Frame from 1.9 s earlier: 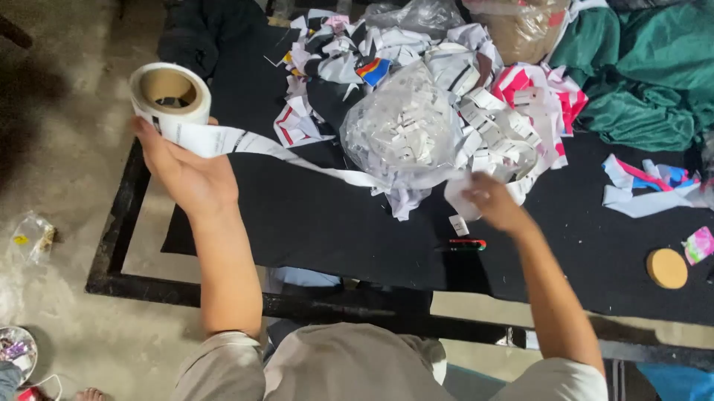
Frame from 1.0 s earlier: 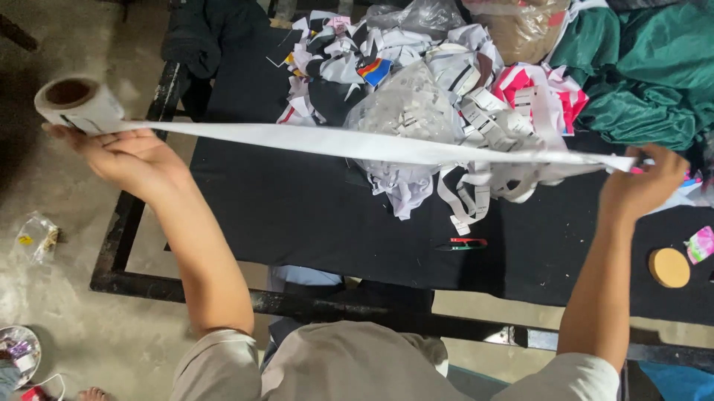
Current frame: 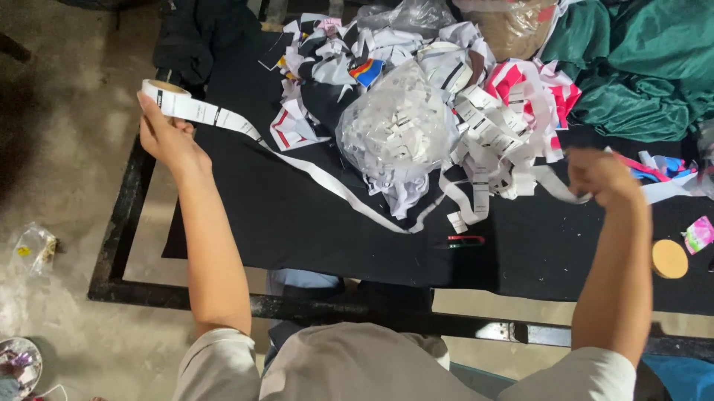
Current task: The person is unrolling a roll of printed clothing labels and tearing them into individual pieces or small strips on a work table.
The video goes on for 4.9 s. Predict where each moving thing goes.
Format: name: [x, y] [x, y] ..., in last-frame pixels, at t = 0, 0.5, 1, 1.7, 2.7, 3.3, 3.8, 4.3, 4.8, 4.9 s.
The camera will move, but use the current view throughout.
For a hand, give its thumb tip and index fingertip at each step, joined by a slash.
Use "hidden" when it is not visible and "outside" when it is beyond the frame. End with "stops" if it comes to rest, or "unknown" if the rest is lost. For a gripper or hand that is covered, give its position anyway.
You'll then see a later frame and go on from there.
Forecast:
roll of white printed clothing labels: [166, 98] [299, 93] [373, 126] [382, 134] [392, 148] [394, 153] [404, 158] [400, 153] stops
left hand: [141, 97]/[155, 88] [281, 83]/[290, 93] [368, 126]/[360, 142] [374, 132]/[372, 158] [379, 173]/[394, 160] [378, 172]/[394, 176] [369, 172]/[376, 146] [398, 187]/[395, 124] [396, 174]/[393, 118] [396, 174]/[392, 116]
right hand: [571, 152]/[578, 175] [409, 181]/[414, 161] [372, 164]/[372, 169] [384, 164]/[386, 173] [399, 173]/[400, 183] [403, 177]/[402, 186] [410, 182]/[410, 191] [400, 173]/[402, 186] stops

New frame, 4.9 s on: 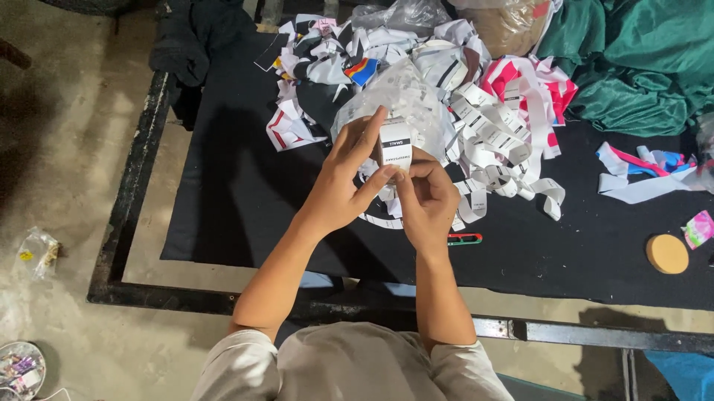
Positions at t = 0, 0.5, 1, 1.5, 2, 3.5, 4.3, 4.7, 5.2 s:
roll of white printed clothing labels: [395, 146] [392, 145] [384, 149] [374, 151] [371, 167] [347, 173] [351, 173] [347, 173] [340, 179]
left hand: [391, 168]/[385, 111] [391, 169]/[380, 108] [378, 161]/[368, 113] [364, 143]/[371, 120] [361, 145]/[376, 148] [309, 118]/[347, 151] [360, 166]/[364, 162] [310, 137]/[353, 169] [297, 130]/[347, 167]
right hand: [398, 168]/[398, 179] [394, 167]/[394, 174] [384, 174]/[393, 174] [378, 178]/[386, 180] [373, 194]/[384, 197] [364, 190]/[376, 170] [375, 197]/[378, 178] [367, 192]/[371, 195] [367, 199]/[375, 202]

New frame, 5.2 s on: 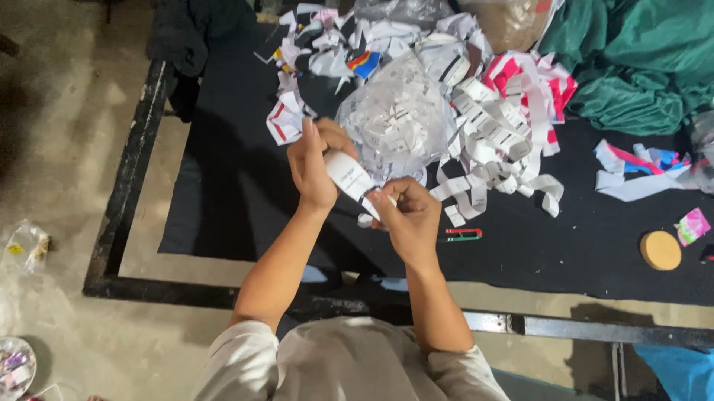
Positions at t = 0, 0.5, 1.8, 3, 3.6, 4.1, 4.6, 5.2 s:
roll of white printed clothing labels: [346, 173] [350, 177] [292, 146] [348, 190] [403, 173] [413, 167] [404, 167] [410, 181]
left hand: [305, 122]/[353, 161] [307, 128]/[358, 165] [245, 101]/[287, 121] [326, 134]/[356, 172] [355, 154]/[374, 171] [407, 175]/[414, 178] [400, 177]/[408, 173] [405, 195]/[414, 192]
right hand: [372, 193]/[380, 197] [371, 195]/[376, 195] [389, 195]/[391, 204] [392, 160]/[396, 148] [402, 188]/[401, 185] [405, 189]/[412, 179] [415, 192]/[405, 176] [413, 205]/[401, 193]

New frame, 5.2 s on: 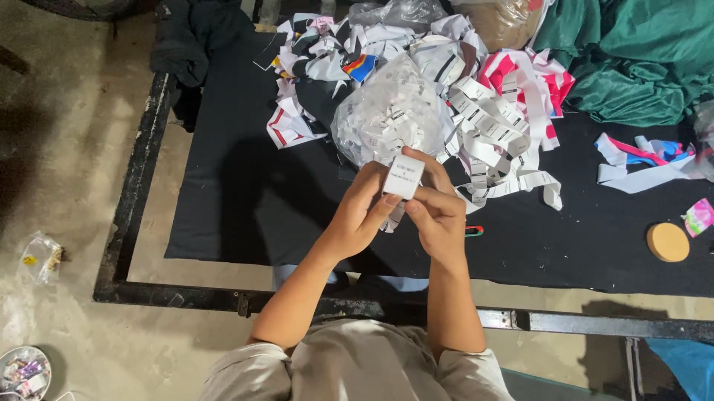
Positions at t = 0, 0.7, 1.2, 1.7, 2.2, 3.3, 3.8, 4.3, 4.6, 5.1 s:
roll of white printed clothing labels: [403, 177] [396, 164] [394, 158] [391, 153] [401, 155] [388, 151] [334, 126] [57, 143] [62, 154] [197, 109]
left hand: [398, 190]/[407, 187] [386, 175]/[395, 169] [393, 171]/[400, 160] [382, 155]/[383, 169] [399, 164]/[401, 166] [387, 162]/[378, 172] [308, 124]/[314, 132] [44, 176]/[67, 158] [58, 178]/[60, 166] [172, 120]/[174, 108]
right hand: [407, 200]/[396, 189] [396, 187]/[394, 171] [399, 181]/[397, 160] [395, 174]/[396, 166] [404, 176]/[406, 169] [388, 171]/[391, 158] [408, 160]/[401, 140] [603, 156]/[609, 149] [697, 179]/[689, 183] [501, 188]/[490, 164]

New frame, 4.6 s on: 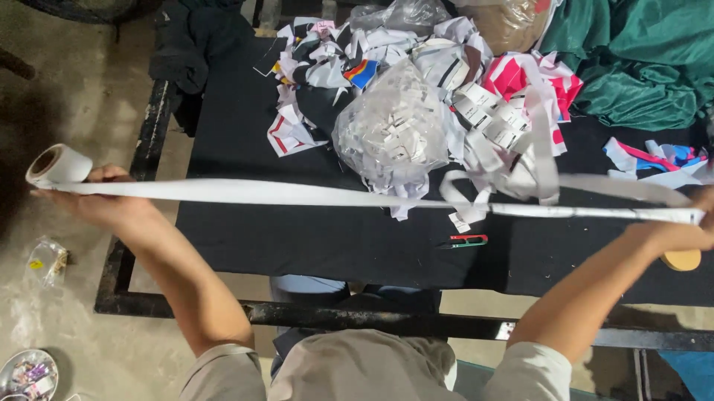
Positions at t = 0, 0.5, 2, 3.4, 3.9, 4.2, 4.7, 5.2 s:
roll of white printed clothing labels: [59, 167] [194, 121] [319, 146] [334, 142] [381, 186] [400, 183] [402, 187] [398, 198]
left hand: [55, 191]/[57, 179] [168, 135]/[171, 121] [311, 154]/[316, 149] [334, 149]/[332, 151] [384, 201]/[375, 198] [393, 205]/[383, 196] [403, 206]/[391, 196] [394, 206]/[386, 210]
right hand: [711, 190]/[701, 194] [506, 202]/[495, 177] outside [462, 129]/[491, 95] [379, 212]/[381, 193] [398, 205]/[399, 198] [401, 205]/[401, 198] [397, 216]/[395, 210]

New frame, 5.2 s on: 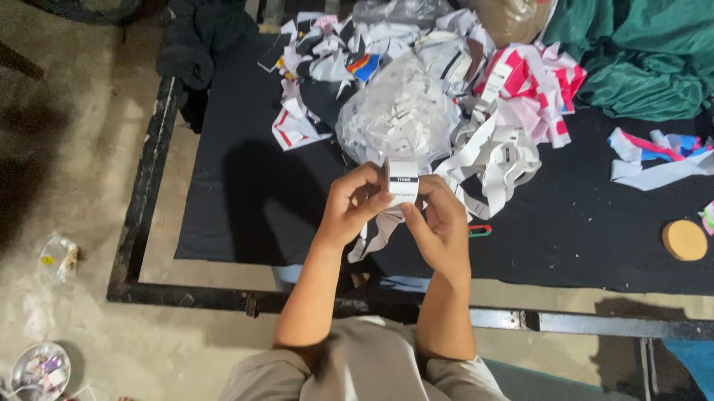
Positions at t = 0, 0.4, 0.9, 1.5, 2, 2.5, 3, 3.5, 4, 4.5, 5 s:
roll of white printed clothing labels: [402, 182] [404, 184] [413, 178] [421, 175] [425, 168] [419, 153] [405, 143] [405, 144] [408, 156] [420, 156] [420, 154]
left hand: [397, 189]/[390, 195] [402, 199]/[394, 200] [404, 193]/[398, 195] [412, 194]/[417, 181] [415, 189]/[426, 170] [403, 176]/[414, 163] [404, 160]/[400, 149] [408, 158]/[402, 146] [406, 178]/[395, 172] [414, 182]/[410, 172] [417, 175]/[411, 169]
right hand: [401, 199]/[399, 193] [410, 203]/[406, 173] [421, 196]/[420, 169] [428, 192]/[431, 169] [435, 186]/[433, 162] [424, 173]/[425, 147] [412, 166]/[411, 151] [400, 168]/[402, 155] [415, 168]/[409, 166] [423, 164]/[423, 170] [421, 170]/[421, 167]

